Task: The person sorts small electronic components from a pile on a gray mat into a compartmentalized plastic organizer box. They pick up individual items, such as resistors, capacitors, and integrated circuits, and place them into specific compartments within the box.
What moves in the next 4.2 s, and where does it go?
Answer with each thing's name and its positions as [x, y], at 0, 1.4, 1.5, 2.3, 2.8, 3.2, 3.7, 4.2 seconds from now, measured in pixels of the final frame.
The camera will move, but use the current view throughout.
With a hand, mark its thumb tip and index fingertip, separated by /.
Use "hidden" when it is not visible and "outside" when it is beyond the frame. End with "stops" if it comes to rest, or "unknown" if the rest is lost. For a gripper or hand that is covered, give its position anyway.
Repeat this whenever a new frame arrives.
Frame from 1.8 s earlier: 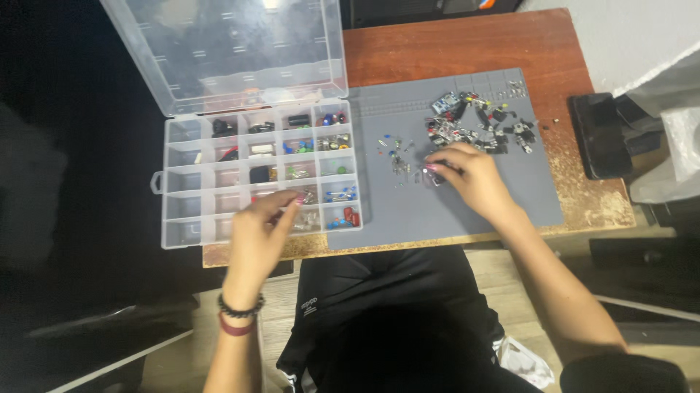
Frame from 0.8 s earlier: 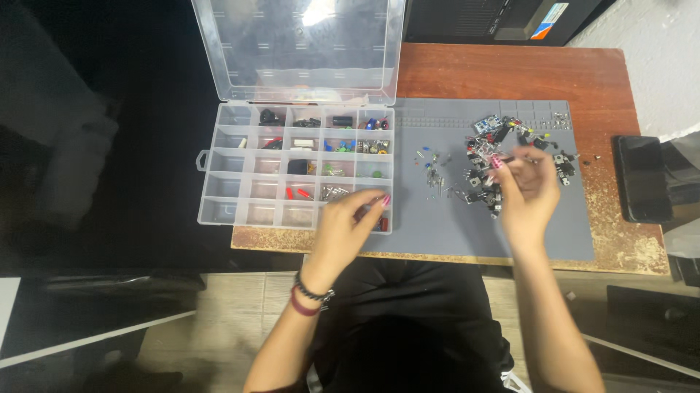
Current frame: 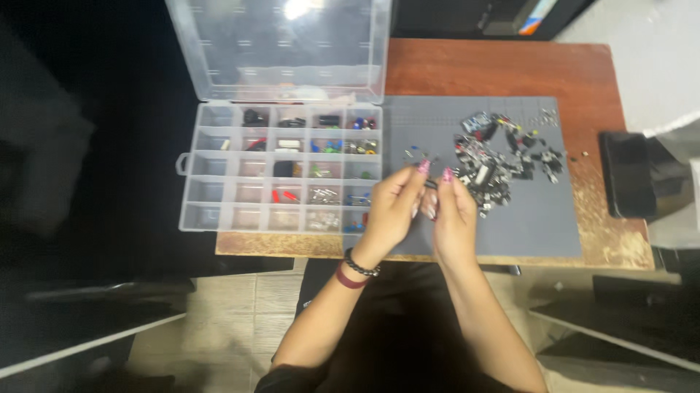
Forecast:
small black cylindrical component: [431, 184] [423, 183] [418, 187] [442, 189] [469, 172] [454, 163] [429, 178] [417, 192]
left hand: [424, 164]/[425, 198] [423, 192]/[427, 178] [420, 193]/[419, 177] [440, 198]/[444, 183] [468, 179]/[475, 164] [456, 171]/[460, 157] [426, 184]/[428, 171] [403, 179]/[410, 207]
right hand: [449, 178]/[430, 193] [435, 187]/[415, 208] [447, 188]/[426, 209] [449, 191]/[434, 190] [473, 179]/[455, 196] [475, 175]/[455, 188] [440, 180]/[437, 205] [435, 181]/[430, 212]

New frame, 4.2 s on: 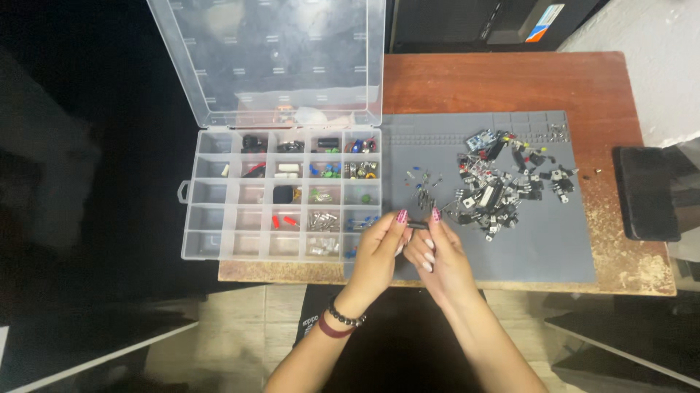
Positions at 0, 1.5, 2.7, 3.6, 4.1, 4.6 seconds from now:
small black cylindrical component: [417, 225] [242, 160] hidden hidden hidden hidden
small blue circuit board: [480, 140] [480, 140] hidden [433, 188] [435, 201] [433, 201]
left hand: [402, 212]/[409, 241] [244, 168]/[241, 155] [249, 196]/[254, 187] [419, 214]/[415, 197] [418, 216]/[422, 212] [419, 218]/[423, 209]
right hand: [435, 213]/[430, 245] [434, 245]/[432, 270] [466, 154]/[493, 125] [449, 201]/[440, 192] [455, 215]/[435, 224] [447, 208]/[435, 210]

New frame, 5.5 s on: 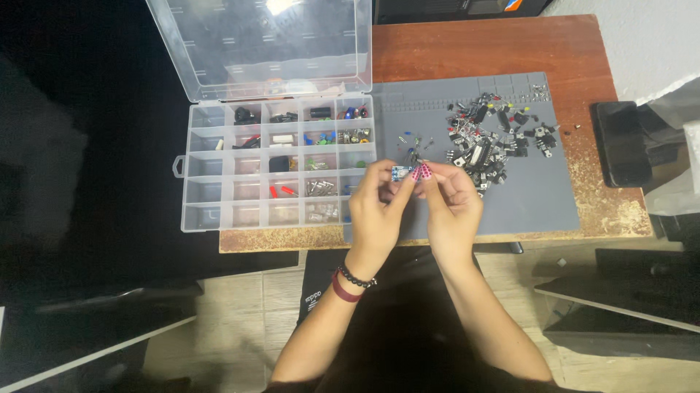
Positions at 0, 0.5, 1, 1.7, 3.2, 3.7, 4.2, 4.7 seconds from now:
small blue circuit board: [406, 172] [414, 172] [417, 171] [406, 172] [412, 185] [403, 182] [406, 181] [377, 177]
left hand: [411, 178]/[397, 168] [394, 174]/[406, 164] [402, 175]/[410, 161] [405, 178]/[398, 156] [402, 191]/[409, 178] [390, 179]/[398, 178] [390, 186]/[394, 169] [364, 181]/[360, 169]
right hand: [425, 173]/[424, 165] [434, 171]/[431, 165] [432, 172]/[424, 163] [420, 182]/[413, 185] [429, 179]/[424, 171] [416, 186]/[421, 180] [417, 188]/[427, 170] [427, 195]/[429, 184]

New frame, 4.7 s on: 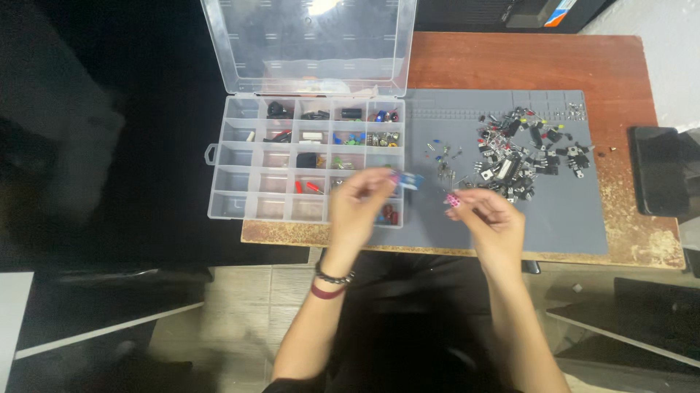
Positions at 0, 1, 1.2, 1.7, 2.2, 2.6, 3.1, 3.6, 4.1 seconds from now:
small blue circuit board: [408, 180] [311, 161] stops
black transistor with metal tab: hidden hidden hidden hidden hidden [484, 174] [446, 183] stops
left hand: [394, 183]/[392, 170] [301, 160]/[297, 156] [313, 169]/[305, 159] [332, 190]/[329, 179] [361, 201]/[359, 190] [404, 189]/[408, 180] [434, 180]/[439, 199] [435, 189]/[441, 193] [435, 187]/[450, 173]
right hand: [455, 203]/[458, 193] [512, 196]/[525, 186] [482, 208]/[491, 182] [480, 206]/[475, 198] [476, 195]/[474, 192] [497, 171]/[501, 161] [476, 177]/[468, 175] [466, 177]/[449, 204] [463, 181]/[449, 197]

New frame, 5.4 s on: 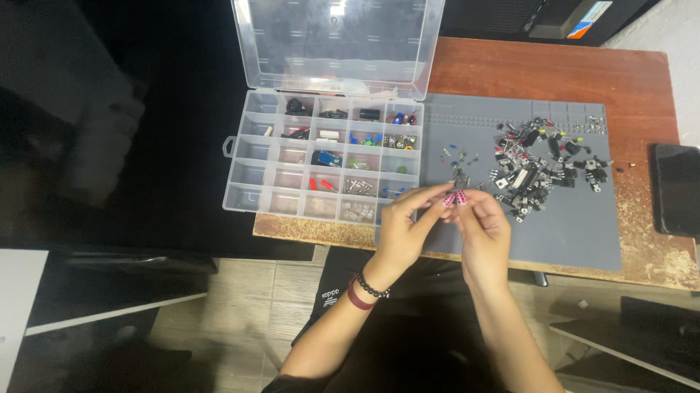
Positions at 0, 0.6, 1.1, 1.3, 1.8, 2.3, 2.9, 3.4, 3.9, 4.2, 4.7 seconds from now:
black transistor with metal tab: [455, 193] [425, 203] [280, 179] [285, 183] [294, 183] stops
long black and silver multi-pin connector: [528, 180] [528, 180] [528, 180] [528, 180] [528, 180] [528, 180] [528, 180] [532, 182] [503, 166] [446, 171] [453, 166]
left hand: [446, 200]/[451, 184] [415, 204]/[423, 197] [270, 173]/[273, 171] [280, 180]/[284, 179] [282, 179]/[290, 179] [270, 175]/[274, 174] [304, 173]/[298, 172] [337, 180]/[334, 177] [430, 180]/[431, 169] [449, 175]/[454, 168] [449, 179]/[452, 172]
right hand: [462, 201]/[455, 193] [428, 209]/[442, 202] [456, 196]/[455, 182] [461, 193]/[454, 184] [459, 196]/[450, 191] [472, 194]/[462, 190] [541, 206]/[568, 194] [520, 190]/[547, 165] [484, 174]/[529, 144] [428, 197]/[459, 152] [462, 165]/[452, 151]

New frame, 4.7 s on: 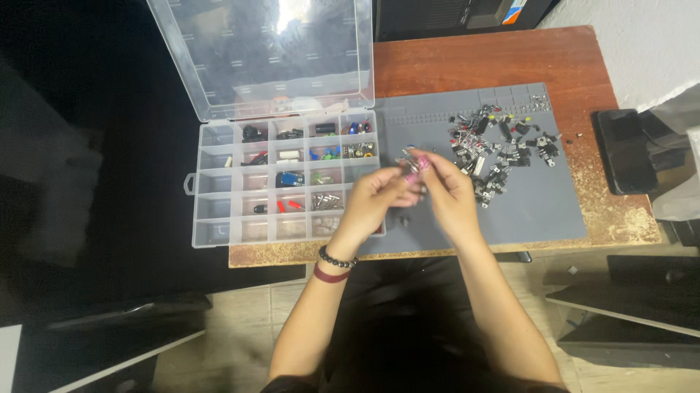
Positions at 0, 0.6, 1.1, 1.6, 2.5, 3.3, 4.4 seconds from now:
long black and silver multi-pin connector: [412, 166] [379, 174] [371, 177] [380, 194] [395, 199] [407, 192] [411, 195]
left hand: [408, 180]/[412, 172] [368, 169]/[387, 172] [356, 174]/[376, 180] [367, 185]/[385, 193] [381, 195]/[394, 189] [390, 176]/[401, 213] [414, 194]/[405, 211]
right hand: [416, 165]/[405, 154] [395, 246]/[390, 228] [397, 231]/[395, 213] [427, 192]/[425, 179] [403, 204]/[409, 194] [429, 185]/[420, 200] [432, 187]/[415, 209]

